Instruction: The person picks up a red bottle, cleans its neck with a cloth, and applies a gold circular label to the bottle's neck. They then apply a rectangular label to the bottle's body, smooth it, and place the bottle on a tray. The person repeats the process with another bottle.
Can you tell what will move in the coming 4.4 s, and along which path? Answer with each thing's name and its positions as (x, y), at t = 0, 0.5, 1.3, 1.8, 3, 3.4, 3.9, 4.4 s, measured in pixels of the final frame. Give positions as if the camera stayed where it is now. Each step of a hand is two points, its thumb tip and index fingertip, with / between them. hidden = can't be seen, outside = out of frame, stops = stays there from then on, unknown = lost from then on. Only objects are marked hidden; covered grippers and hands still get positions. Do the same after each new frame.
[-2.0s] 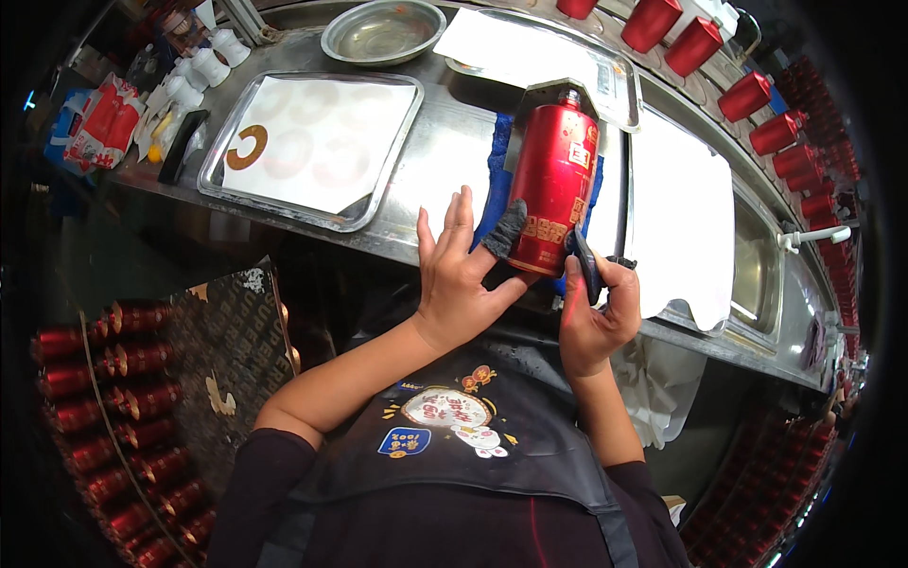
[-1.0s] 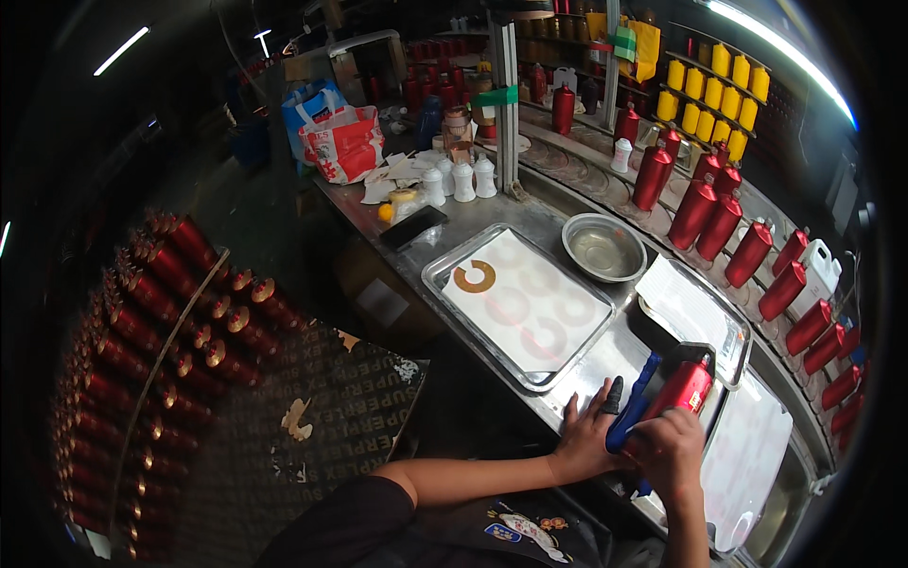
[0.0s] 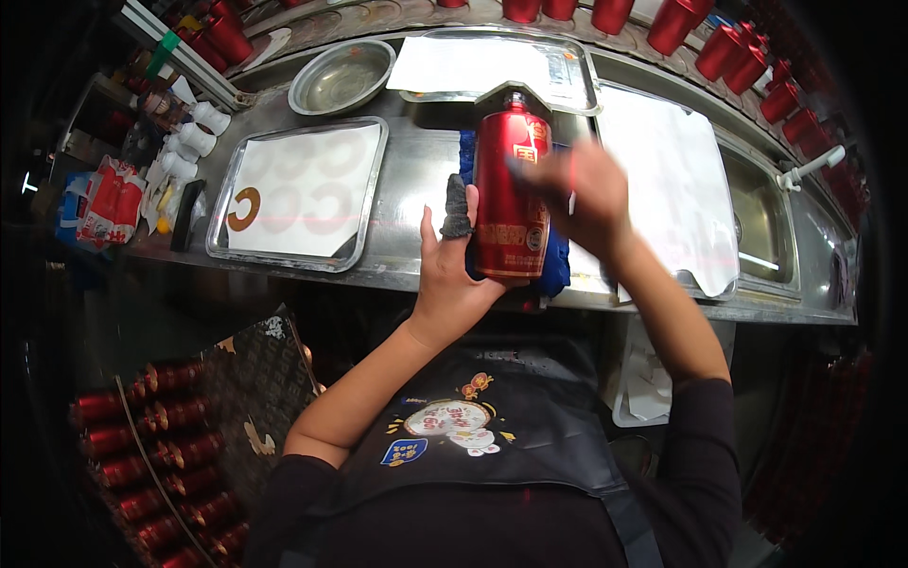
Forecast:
red bottle with gold lettering: (512, 192) (514, 185) (512, 189) (508, 191) (215, 463) (212, 477) hidden hidden
dark blue squeegee card: (528, 175) (510, 267) (572, 265) (583, 235) hidden hidden (554, 276) (631, 200)
left hand: (520, 274)/(471, 185) (508, 287)/(472, 197) (499, 278)/(493, 211) (462, 134)/(466, 157) (202, 469)/(203, 480) (193, 482)/(192, 491) (178, 475)/(181, 491) (349, 108)/(341, 105)
right hand: (535, 182)/(535, 175) (525, 225)/(523, 217) (570, 255)/(579, 254) (590, 220)/(596, 200) (409, 312)/(338, 252) (475, 208)/(441, 137) (502, 242)/(477, 167) (588, 148)/(582, 117)

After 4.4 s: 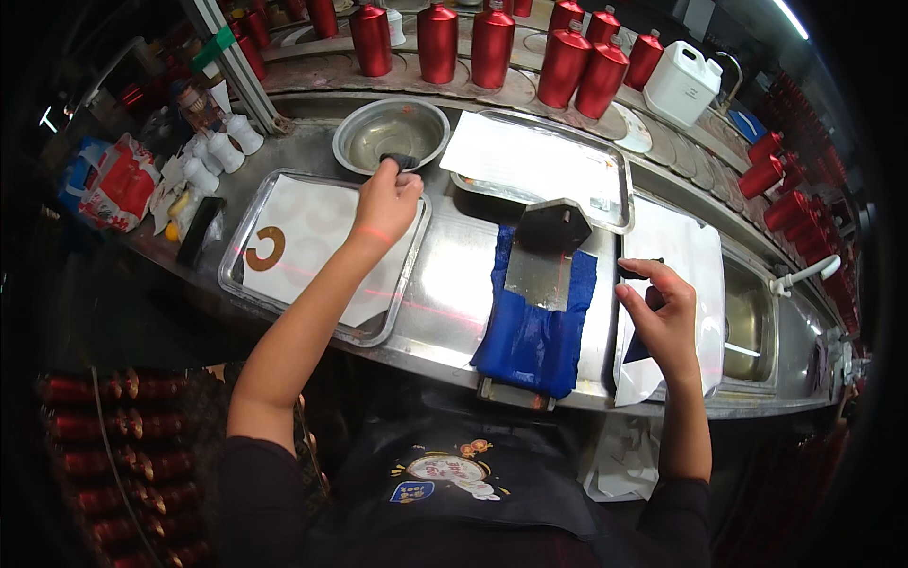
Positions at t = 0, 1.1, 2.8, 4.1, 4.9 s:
dark blue squeegee card: (641, 338) (521, 189) (642, 442) (640, 420) (652, 416)
large white cover sheet: (678, 277) (678, 277) (678, 277) (669, 315) (668, 318)
small white cover sheet: (514, 159) (487, 139) hidden hidden hidden
left hand: (414, 185)/(406, 178) (454, 157)/(437, 154) (595, 374)/(594, 359) (605, 380)/(599, 368) (625, 377)/(611, 364)
right hand: (619, 290)/(622, 264) (478, 167)/(482, 169) (650, 410)/(664, 390) (634, 381)/(636, 381) (626, 377)/(624, 377)

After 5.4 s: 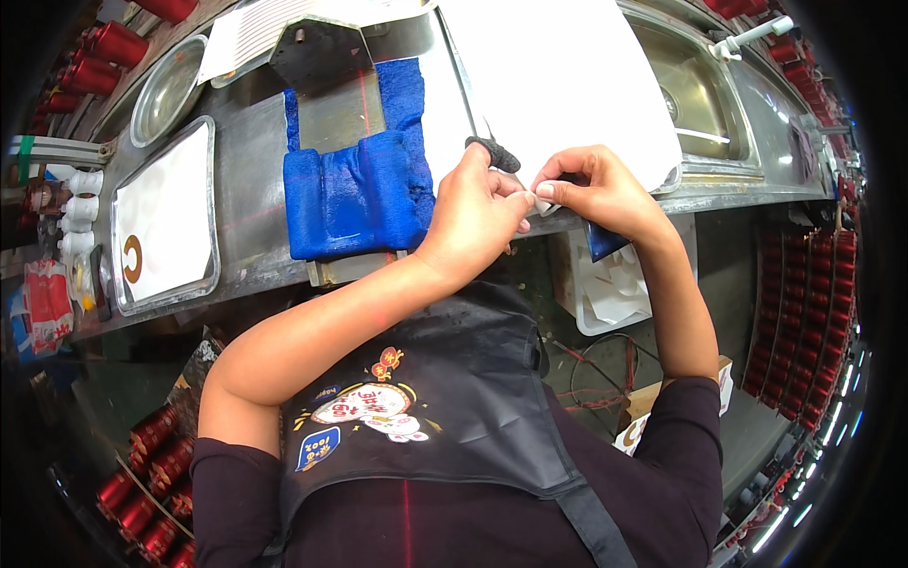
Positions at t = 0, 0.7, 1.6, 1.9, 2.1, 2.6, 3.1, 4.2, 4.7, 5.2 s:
dark blue squeegee card: (606, 239) (612, 215) (658, 117) (758, 237) (723, 313) (588, 353) (615, 459) (650, 491) (669, 485) hidden
large white cover sheet: (560, 88) (558, 74) (615, 28) (749, 146) (735, 242) (645, 287) stops
gold-striped decal sheet: hidden hidden hidden hidden (666, 450) (666, 450) (666, 450) (668, 454) (664, 459) (678, 430)
left hand: (528, 194)/(500, 182) (515, 200)/(498, 180) (419, 206)/(394, 181) (396, 208)/(376, 173) (393, 200)/(377, 169) (461, 174)/(471, 115) (589, 163)/(597, 112) (640, 211)/(638, 173) (615, 205)/(616, 163) (677, 384)/(691, 366)
right hand: (540, 193)/(537, 193) (583, 156)/(585, 153) (672, 68)/(670, 72) (795, 210)/(798, 199) (752, 301)/(755, 297) (606, 332)/(609, 338) (638, 447)/(640, 448) (671, 484)/(671, 482) (691, 476)/(692, 469) (679, 447)/(679, 444)

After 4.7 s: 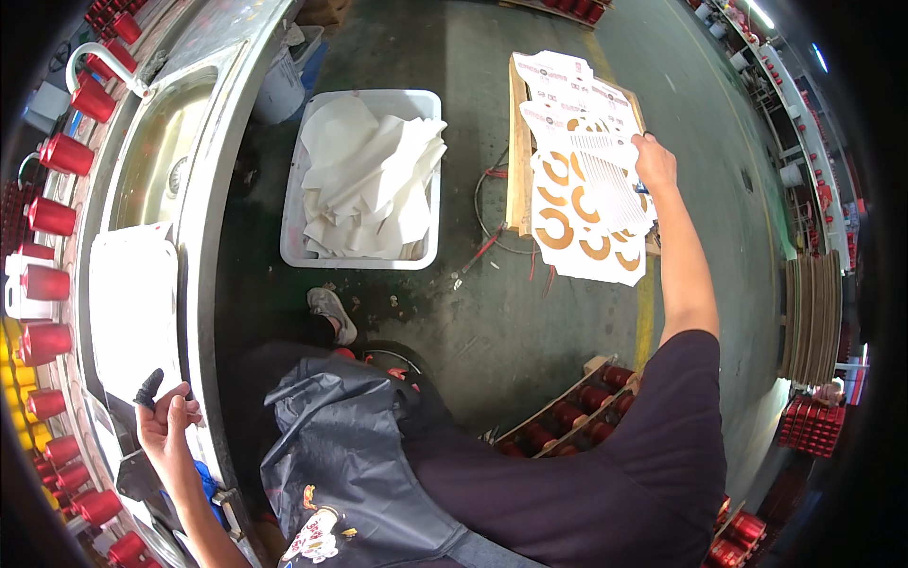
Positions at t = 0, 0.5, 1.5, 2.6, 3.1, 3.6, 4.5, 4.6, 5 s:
dark blue squeegee card: (641, 186) hidden hidden (549, 225) (356, 215) (233, 129) (243, 119) (266, 141) (198, 248)
gold-striped decal sheet: (610, 177) (572, 162) (578, 149) (474, 92) (98, 277) (98, 228) (63, 327) stops
gold-striped decal sheet: hidden hidden (602, 198) (586, 187) (586, 187) hidden hidden hidden hidden
plain red bottle: hidden hidden hidden hidden hidden hidden (101, 531) (101, 531) (92, 485)
left hand: (174, 394)/(159, 371) (391, 266)/(372, 242) (581, 201)/(563, 203) (374, 210)/(360, 199) (213, 366)/(199, 347) (193, 544)/(157, 539) (162, 554)/(163, 554) (124, 534)/(127, 541) (78, 467)/(84, 491)
right hand: (638, 153)/(631, 146) (580, 176)/(578, 174) (547, 225)/(549, 219) (545, 168)/(521, 174) (303, 158)/(288, 157) (196, 120)/(216, 105) (194, 117)/(201, 113) (210, 131)/(214, 128) (209, 201)/(212, 194)

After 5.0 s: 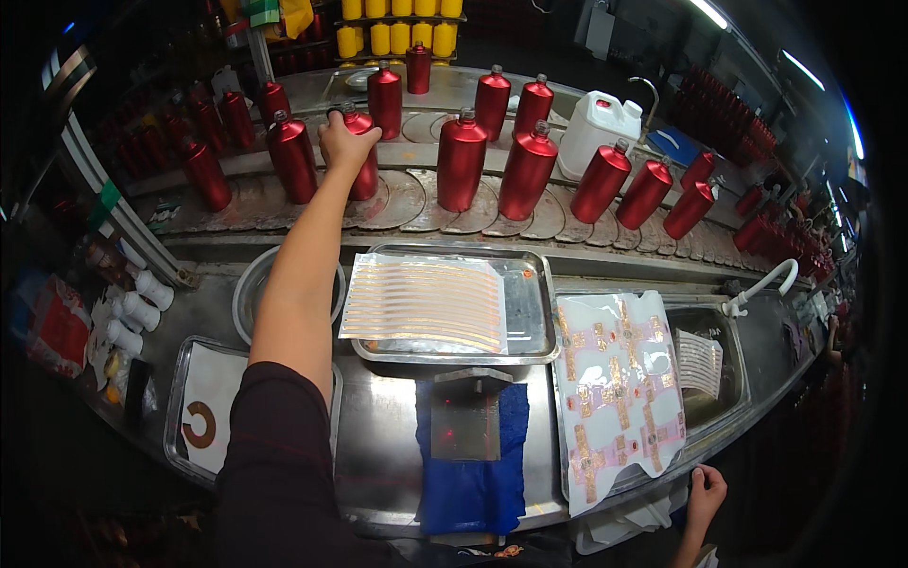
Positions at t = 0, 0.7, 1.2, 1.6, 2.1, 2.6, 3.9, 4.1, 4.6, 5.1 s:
dark blue squeegee card: (679, 474) (579, 499) hidden hidden hidden hidden hidden hidden hidden outside
plain red bottle: (359, 153) (239, 338) (318, 388) (358, 408) (375, 430) (377, 452) stops
gold C-shaped label: (199, 423) (199, 423) (199, 423) (199, 423) (199, 423) (199, 423) (212, 389) (196, 384) (180, 404) (262, 519)
left hand: (381, 133)/(339, 120) (188, 265)/(212, 273) (372, 395)/(312, 349) (390, 518)/(313, 433) (385, 479)/(317, 385) (257, 452)/(243, 435) (198, 399)/(168, 385) (181, 390)/(164, 378) (178, 398)/(162, 391) (232, 520)/(211, 467)
right hand: (698, 471)/(698, 467) (548, 440)/(541, 428) (403, 474)/(398, 414) (363, 464)/(384, 375) (397, 491)/(374, 392) (430, 469)/(434, 391) (504, 484)/(498, 442) (493, 494)/(488, 452) outside/(330, 538) (282, 524)/(284, 506)

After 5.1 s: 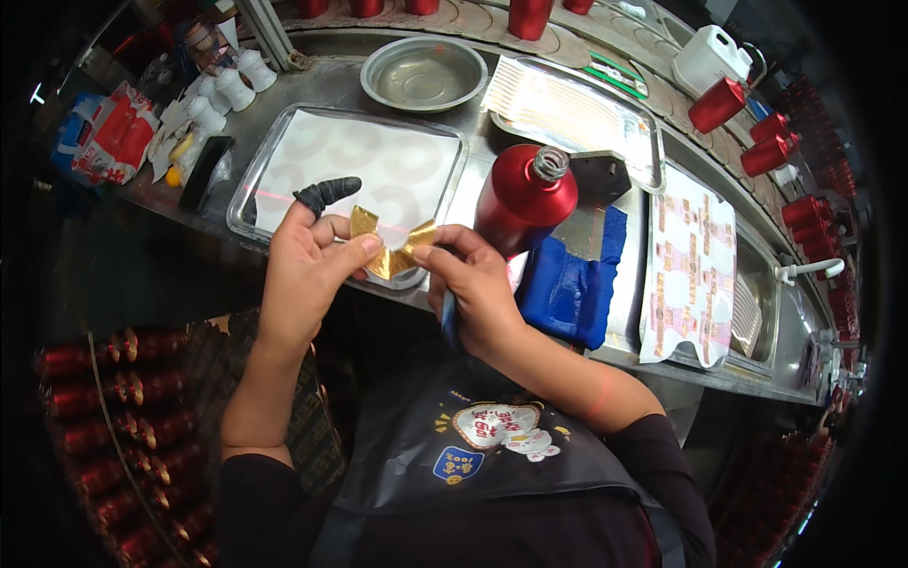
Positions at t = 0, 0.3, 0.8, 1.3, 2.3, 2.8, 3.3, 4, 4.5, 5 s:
dark blue squeegee card: (450, 319) (566, 348) (603, 251) (576, 268) (573, 280) hidden hidden hidden hidden hidden
gold C-shaped label: (392, 250) (522, 242) (545, 200) (541, 202) (545, 207) (541, 209) (542, 210) (544, 211) (544, 213) (535, 206)
left hand: (373, 238)/(357, 186) (472, 228)/(450, 174) (488, 188)/(460, 149) (518, 204)/(493, 150) (520, 197)/(501, 155) (518, 196)/(504, 158) (511, 186)/(506, 157) (518, 190)/(508, 164) (517, 229)/(507, 178) (558, 272)/(540, 225)
right hand: (421, 250)/(418, 238) (561, 258)/(570, 202) (591, 182)/(581, 137) (553, 210)/(596, 140) (563, 210)/(591, 146) (558, 208)/(586, 148) (547, 214)/(583, 153) (547, 213)/(585, 150) (548, 221)/(587, 154) (566, 197)/(585, 144)

